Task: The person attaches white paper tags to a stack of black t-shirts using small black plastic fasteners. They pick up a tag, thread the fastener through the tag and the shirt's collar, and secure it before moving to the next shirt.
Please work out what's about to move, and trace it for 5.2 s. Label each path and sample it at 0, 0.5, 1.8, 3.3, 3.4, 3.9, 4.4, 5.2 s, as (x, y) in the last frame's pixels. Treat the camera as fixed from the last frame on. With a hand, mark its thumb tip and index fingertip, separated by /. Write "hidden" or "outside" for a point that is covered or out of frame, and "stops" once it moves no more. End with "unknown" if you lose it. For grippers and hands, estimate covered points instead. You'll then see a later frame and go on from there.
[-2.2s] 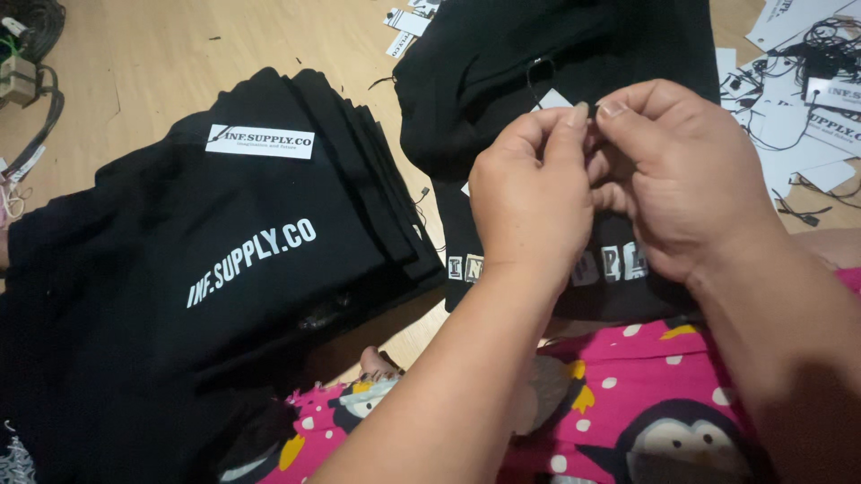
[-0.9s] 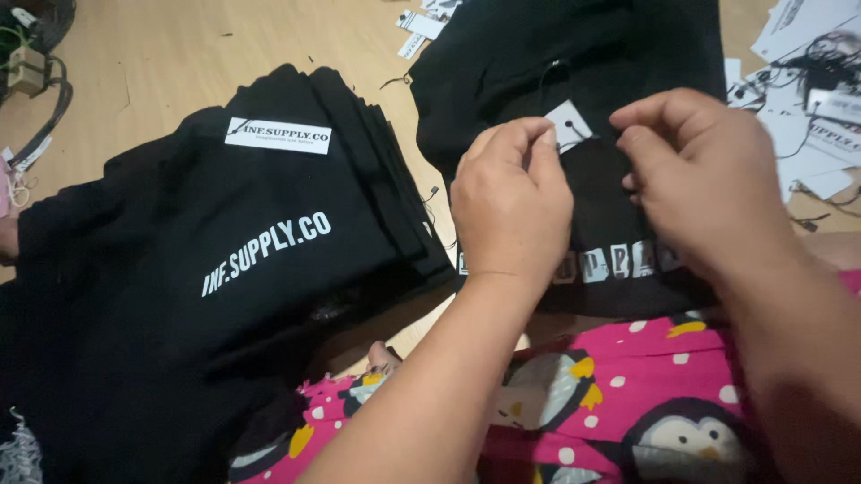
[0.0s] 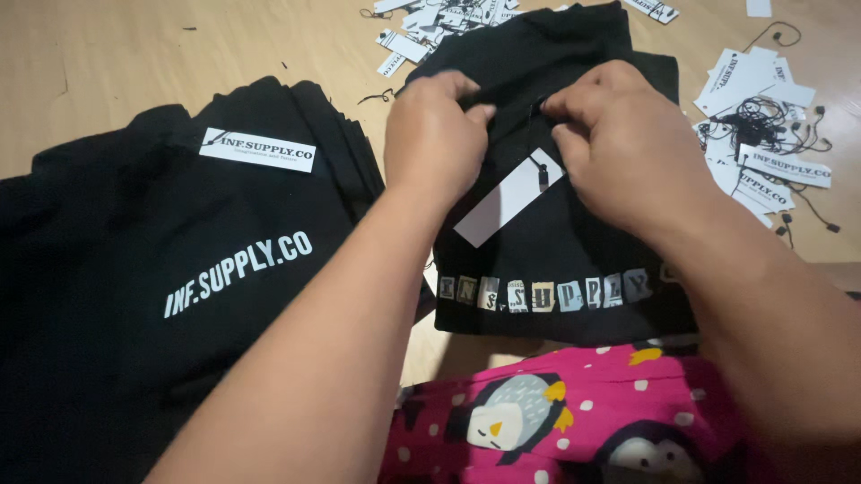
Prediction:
black t-shirt with cut-out letter print: (552, 195) (541, 195) (546, 200) (279, 233) (275, 234) (250, 251) (233, 254) (242, 253)
stack of black t-shirts: (209, 255) (209, 255) (209, 255) (209, 255) (209, 255) (209, 255) (209, 255) (85, 315)
left hand: (486, 109)/(474, 92) (514, 111)/(491, 72) (468, 204)/(456, 241) (172, 262)/(138, 269) (151, 254)/(107, 247) (223, 216)/(188, 190) (268, 211)/(206, 175) (332, 250)/(288, 200)
right hand: (562, 130)/(547, 106) (542, 123)/(542, 95) (615, 153)/(688, 125) (306, 200)/(331, 141) (301, 200)/(325, 137) (265, 239)/(253, 176) (336, 244)/(349, 163) (461, 257)/(467, 195)

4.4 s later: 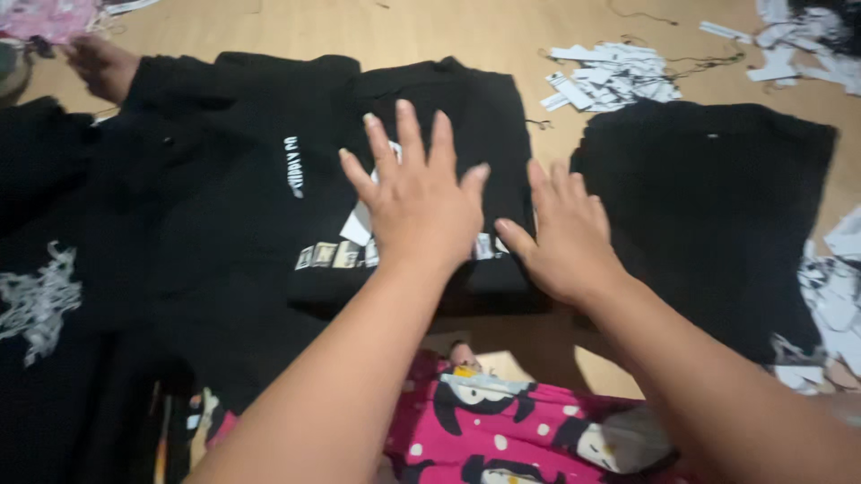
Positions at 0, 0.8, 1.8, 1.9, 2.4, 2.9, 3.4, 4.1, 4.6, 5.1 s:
black t-shirt with cut-out letter print: (417, 195) (409, 197) (437, 188) (450, 181) (467, 182) (463, 181) (461, 181) (462, 182) (464, 179) (454, 188)
stack of black t-shirts: (249, 188) (275, 196) (316, 187) (329, 184) (341, 191) (337, 188) (331, 186) (326, 187) (329, 186) (317, 190)
left hand: (481, 171)/(439, 121) (506, 228)/(478, 171) (553, 238)/(530, 183) (568, 237)/(548, 184) (582, 243)/(568, 190) (577, 246)/(564, 192) (573, 243)/(561, 195) (549, 223)/(558, 186) (619, 191)/(638, 166) (617, 226)/(624, 183)
right hand: (497, 225)/(533, 163) (595, 284)/(618, 232) (594, 286)/(616, 236) (602, 288)/(622, 239) (599, 301)/(616, 245) (622, 362)/(616, 267) (593, 308)/(609, 312) (551, 227)/(552, 197) (622, 211)/(640, 173) (632, 240)/(643, 196)

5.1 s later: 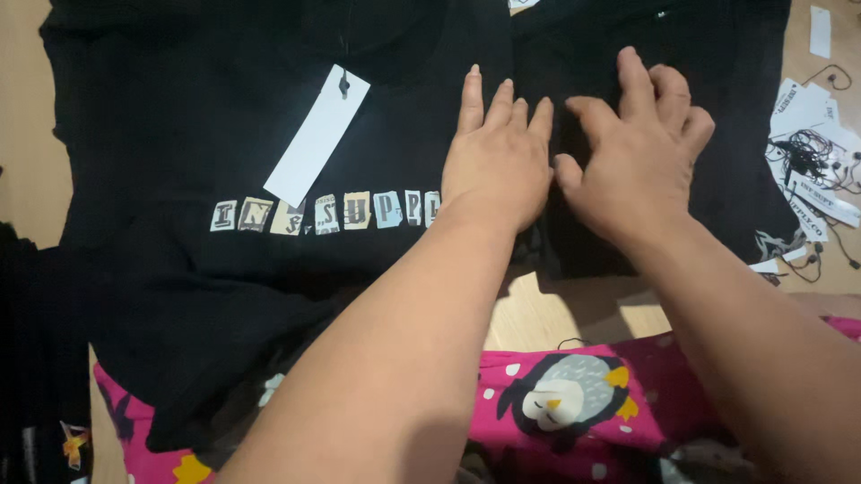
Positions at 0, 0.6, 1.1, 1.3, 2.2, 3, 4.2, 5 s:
stack of black t-shirts: (161, 168) (153, 155) (153, 125) stops
white paper tag: hidden hidden hidden hidden (844, 201) (844, 201) outside outside
left hand: (545, 150)/(547, 95) (572, 164)/(559, 102) (584, 199)/(578, 112) (587, 196)/(580, 110) (790, 205)/(822, 137) (756, 197)/(748, 220) (779, 191)/(812, 181) (758, 203)/(767, 209)
right hand: (564, 162)/(570, 108) (582, 163)/(620, 68) (608, 150)/(632, 81) (664, 108)/(703, 68) (743, 191)/(744, 174) (740, 224)/(727, 224) (750, 195)/(742, 196) (819, 189)/(814, 174)

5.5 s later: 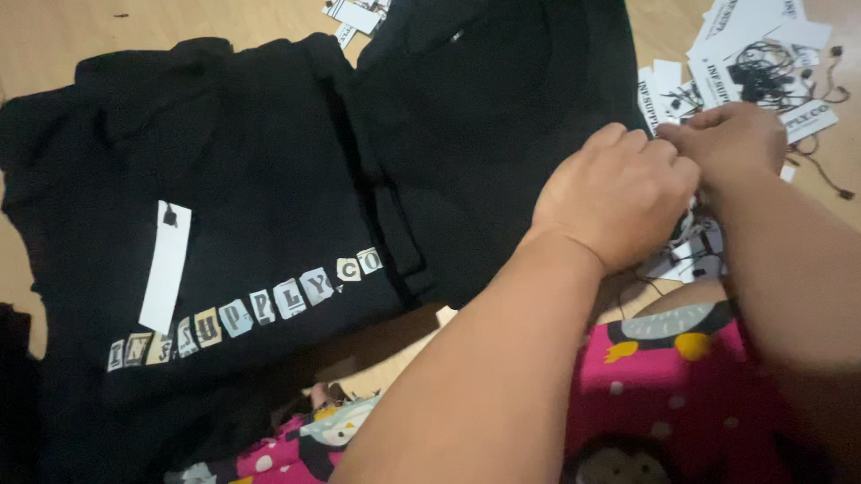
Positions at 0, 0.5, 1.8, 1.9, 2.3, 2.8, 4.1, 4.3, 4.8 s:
white paper tag: (796, 124) (708, 52) (462, 283) (465, 278) (596, 173) (669, 148) hidden hidden hidden
black string fastener: hidden hidden (507, 249) (501, 250) (535, 223) (485, 222) (548, 186) (543, 157) (552, 165)
left hand: (661, 186)/(669, 194) (681, 120)/(693, 103) (448, 184)/(500, 185) (446, 184)/(485, 181) (529, 256)/(531, 271) (477, 224)/(484, 242) (537, 191)/(556, 192) (546, 182)/(542, 155) (552, 151)/(548, 61)
right hand: (667, 131)/(691, 137) (729, 78)/(743, 76) (542, 193)/(537, 178) (547, 188)/(541, 170) (651, 134)/(656, 107) (715, 125)/(727, 105) (701, 82)/(694, 57) (572, 171)/(539, 139) (566, 162)/(555, 152)

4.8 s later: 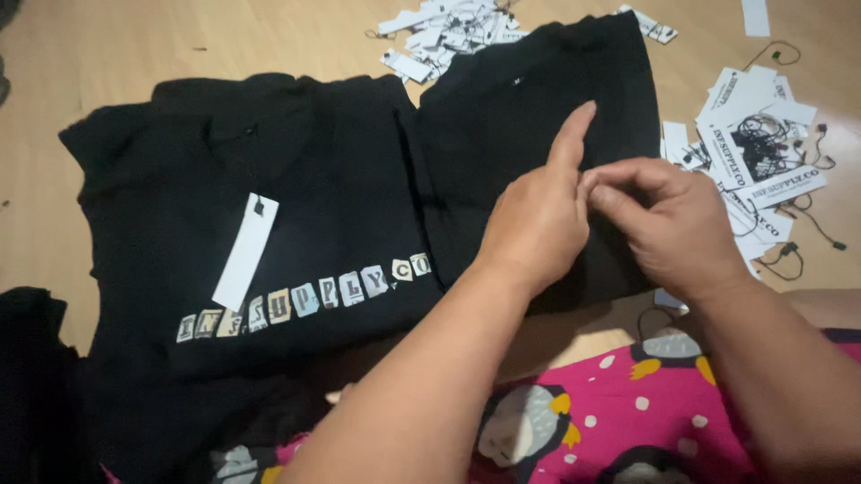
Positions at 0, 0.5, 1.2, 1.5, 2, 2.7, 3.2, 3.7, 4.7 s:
black t-shirt with grey graphic: (538, 155) (557, 157) (561, 162) (565, 166) (559, 178) (560, 187) (560, 182) stops
black string fastener: (587, 191) (596, 156) (595, 152) (597, 151) (596, 150) (564, 112) (563, 118) (549, 119) (539, 115)
left hand: (590, 177)/(589, 107) (513, 116)/(519, 102) (525, 82)/(502, 61) (536, 82)/(520, 94) (565, 117)/(536, 129) (550, 126)/(539, 95) (550, 117)/(530, 96) (547, 121)/(535, 98) (519, 112)/(524, 89)
right hand: (598, 190)/(589, 181) (608, 160)/(603, 159) (609, 155)/(601, 155) (609, 154)/(602, 154) (609, 151)/(603, 151) (582, 113)/(578, 108) (579, 120)/(575, 115) (566, 120)/(557, 114) (559, 110)/(550, 111)

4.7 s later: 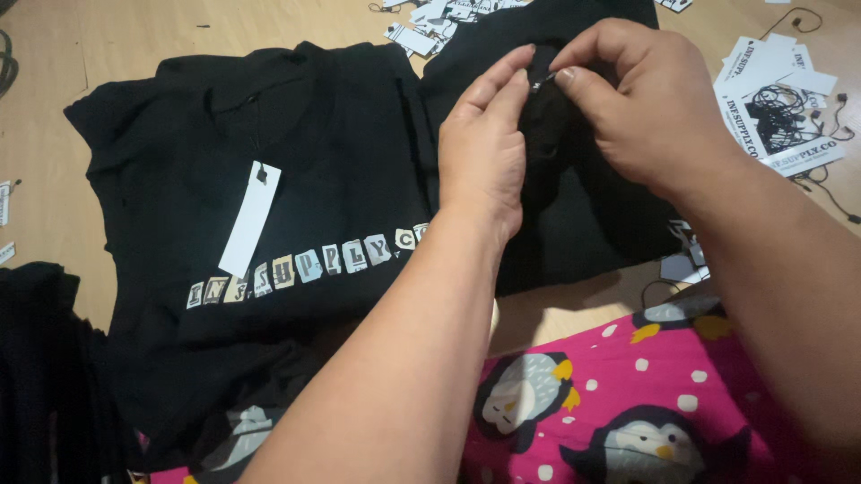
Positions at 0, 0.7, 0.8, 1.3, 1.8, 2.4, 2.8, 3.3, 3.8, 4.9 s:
black string fastener: (545, 79) (537, 70) (530, 68) (534, 74) (532, 92) (540, 85) (531, 74) (526, 89) (528, 88) (529, 96)
left hand: (524, 75)/(530, 53) (517, 82)/(522, 66) (516, 81)/(522, 67) (513, 84)/(529, 72) (507, 94)/(507, 72) (519, 81)/(525, 75) (508, 81)/(525, 70) (510, 84)/(525, 73) (507, 91)/(511, 66) (500, 99)/(497, 66)
right hand: (565, 74)/(556, 75) (556, 67)/(549, 71) (550, 65)/(541, 70) (549, 76)/(543, 78) (551, 92)/(543, 99) (555, 86)/(550, 94) (546, 76)/(541, 78) (540, 85)/(536, 82) (542, 82)/(538, 82) (543, 89)/(539, 85)

